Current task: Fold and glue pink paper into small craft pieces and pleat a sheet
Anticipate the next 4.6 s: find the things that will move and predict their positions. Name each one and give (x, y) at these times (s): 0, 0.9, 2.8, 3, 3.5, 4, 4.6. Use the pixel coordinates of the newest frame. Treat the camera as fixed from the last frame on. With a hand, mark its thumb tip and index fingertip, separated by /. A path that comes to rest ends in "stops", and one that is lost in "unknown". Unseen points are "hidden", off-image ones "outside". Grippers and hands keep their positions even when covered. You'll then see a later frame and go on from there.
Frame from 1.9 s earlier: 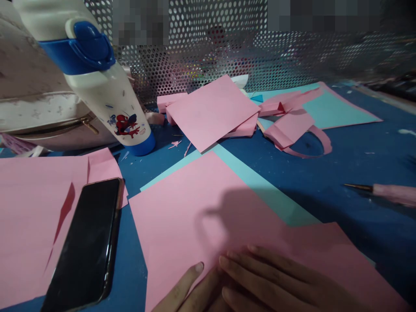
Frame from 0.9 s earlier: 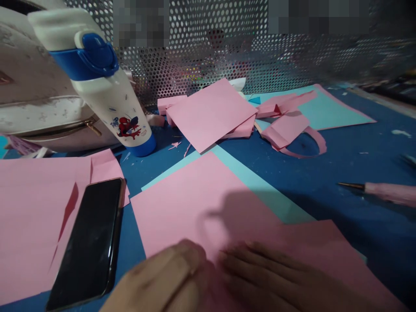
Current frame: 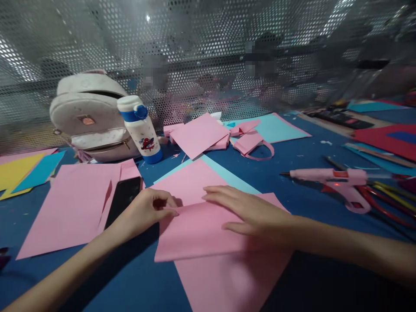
pink paper sheet: (222, 227) (231, 243) (236, 258) (234, 249) (223, 236) (229, 249) (234, 221)
left hand: (180, 210)/(174, 217) (173, 223)/(176, 218) (178, 282)/(190, 290) (181, 251)/(188, 248) (177, 247)/(171, 231) (181, 243)/(174, 238) (188, 209)/(189, 201)
right hand: (223, 226)/(203, 201) (220, 205)/(221, 210) (239, 231)/(234, 237) (220, 220)/(223, 228) (204, 217)/(209, 217) (216, 222)/(220, 223) (229, 195)/(240, 198)

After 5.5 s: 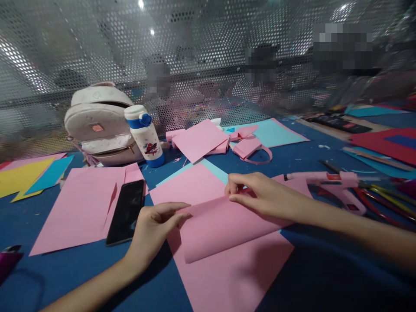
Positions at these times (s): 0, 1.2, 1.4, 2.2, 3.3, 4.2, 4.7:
left hand: (187, 212)/(190, 207) (187, 211)/(191, 208) (187, 212)/(190, 208) (187, 211)/(189, 208) (187, 211)/(190, 209) (177, 210)/(184, 208) (178, 210)/(183, 209)

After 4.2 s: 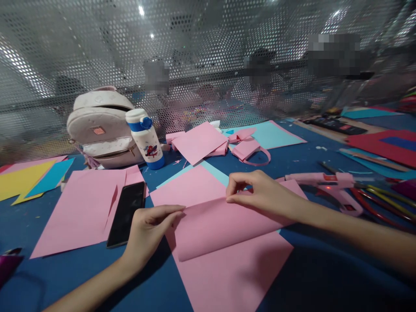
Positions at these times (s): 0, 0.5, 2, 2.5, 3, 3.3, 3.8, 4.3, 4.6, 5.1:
pink paper sheet: (231, 221) (232, 223) (229, 220) (228, 218) (230, 224) (225, 230) (219, 235) (220, 235) (219, 235) (216, 233)
left hand: (177, 211)/(185, 209) (178, 211)/(183, 210) (181, 213)/(182, 211) (182, 213)/(173, 234) (191, 226)/(182, 248) (197, 222)/(201, 232) (201, 216)/(198, 234) (200, 218)/(199, 236) (199, 218)/(192, 238) (194, 219)/(181, 238)
right hand: (226, 197)/(232, 199) (225, 198)/(232, 199) (223, 195)/(225, 199) (224, 192)/(226, 196) (225, 196)/(226, 201) (217, 202)/(218, 206) (212, 204)/(213, 207) (211, 204)/(213, 209) (211, 205)/(212, 209) (219, 198)/(219, 200)

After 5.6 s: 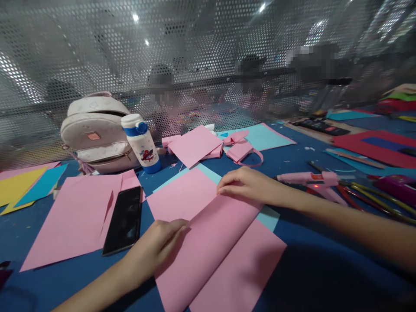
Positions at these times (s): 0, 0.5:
left hand: (190, 226)/(182, 245) (185, 233)/(191, 235)

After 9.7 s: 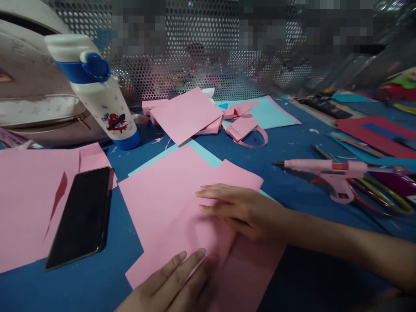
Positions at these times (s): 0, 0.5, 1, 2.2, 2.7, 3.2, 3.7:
pink paper sheet: (202, 232) (201, 237) (203, 241) (199, 245) (197, 245) (195, 234) (195, 233)
right hand: (222, 214)/(198, 211) (221, 216)/(200, 214) (223, 212)/(199, 213) (231, 211)/(209, 226) (233, 195)/(199, 209) (234, 188)/(187, 191) (230, 192)/(187, 196)

